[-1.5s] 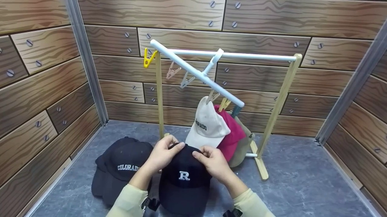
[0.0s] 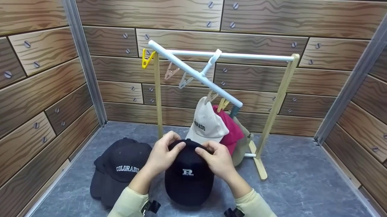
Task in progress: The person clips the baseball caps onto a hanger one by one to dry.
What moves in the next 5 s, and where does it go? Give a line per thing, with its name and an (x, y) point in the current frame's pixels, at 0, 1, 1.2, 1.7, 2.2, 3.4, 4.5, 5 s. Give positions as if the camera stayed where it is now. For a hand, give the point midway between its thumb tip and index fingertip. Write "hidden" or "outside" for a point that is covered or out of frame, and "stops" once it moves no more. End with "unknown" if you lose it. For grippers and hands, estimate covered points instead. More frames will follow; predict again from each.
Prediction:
black cap with R logo: (189, 173) (191, 164) (190, 160) (188, 152) (187, 147) (189, 133) (191, 125) (192, 125)
left hand: (189, 144) (190, 135) (188, 133) (186, 125) (185, 120) (186, 106) (190, 99) (188, 99)
right hand: (203, 151) (203, 142) (202, 139) (201, 132) (200, 126) (202, 114) (204, 104) (202, 103)

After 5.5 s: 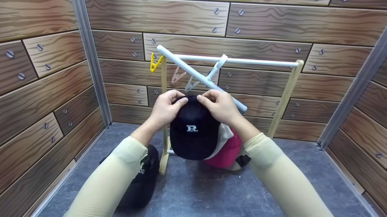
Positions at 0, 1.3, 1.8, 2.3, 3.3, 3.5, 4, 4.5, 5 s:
black cap with R logo: (193, 128) (190, 129) (190, 130) (188, 131) (185, 132) (185, 133) (185, 133) (188, 135) (192, 137)
left hand: (194, 103) (190, 103) (191, 104) (190, 106) (188, 106) (189, 107) (188, 107) (191, 108) (194, 111)
right hand: (205, 103) (196, 90) (195, 90) (193, 91) (191, 90) (193, 89) (194, 89) (198, 93) (198, 96)

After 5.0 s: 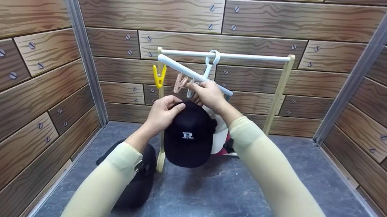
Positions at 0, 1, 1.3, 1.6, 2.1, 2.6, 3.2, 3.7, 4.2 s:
black cap with R logo: (189, 134) (194, 137) (194, 136) (195, 136) (196, 135) (197, 134) (200, 135) (201, 133) (205, 135)
light blue hanger with clips: (200, 78) (204, 79) (205, 79) (206, 79) (207, 80) (207, 81) (209, 82) stops
left hand: (191, 108) (194, 110) (194, 109) (194, 109) (196, 107) (197, 107) (198, 107) (199, 107) (205, 109)
right hand: (194, 94) (205, 97) (206, 96) (206, 96) (207, 97) (209, 98) (208, 98) (210, 100) (213, 100)

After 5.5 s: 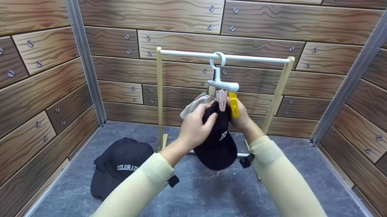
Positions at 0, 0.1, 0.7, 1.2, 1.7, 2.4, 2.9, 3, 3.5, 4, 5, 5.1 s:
black cap with R logo: (216, 136) (216, 136) (222, 135) (218, 134) (213, 134) (207, 131) stops
left hand: (219, 114) (219, 114) (218, 122) (211, 126) (198, 126) (185, 138) (182, 143) (181, 143) (180, 146) (180, 145) (171, 138) (170, 138)

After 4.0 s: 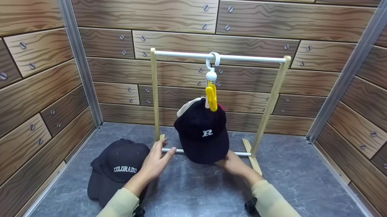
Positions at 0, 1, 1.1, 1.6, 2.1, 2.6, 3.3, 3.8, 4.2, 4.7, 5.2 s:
left hand: (177, 145) (168, 138) (166, 138) (161, 137) (152, 136) (144, 139) (135, 145) (133, 147) stops
right hand: (217, 155) (202, 166) (199, 166) (189, 166) (182, 162) (172, 163) (163, 161) (159, 160) (156, 161) stops

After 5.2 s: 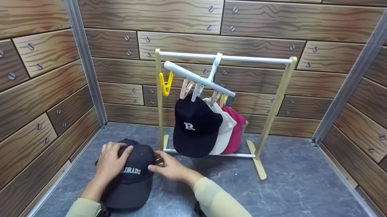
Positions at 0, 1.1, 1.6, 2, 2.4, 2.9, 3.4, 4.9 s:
dark gray COLORADO cap: (132, 173) (131, 176) (133, 175) (135, 175) (143, 177) (153, 180) (161, 181) (154, 184)
left hand: (137, 148) (137, 147) (139, 145) (140, 144) (147, 145) (155, 149) (161, 155) (161, 154)
right hand: (158, 160) (159, 164) (161, 163) (162, 162) (167, 159) (174, 158) (179, 158) (169, 160)

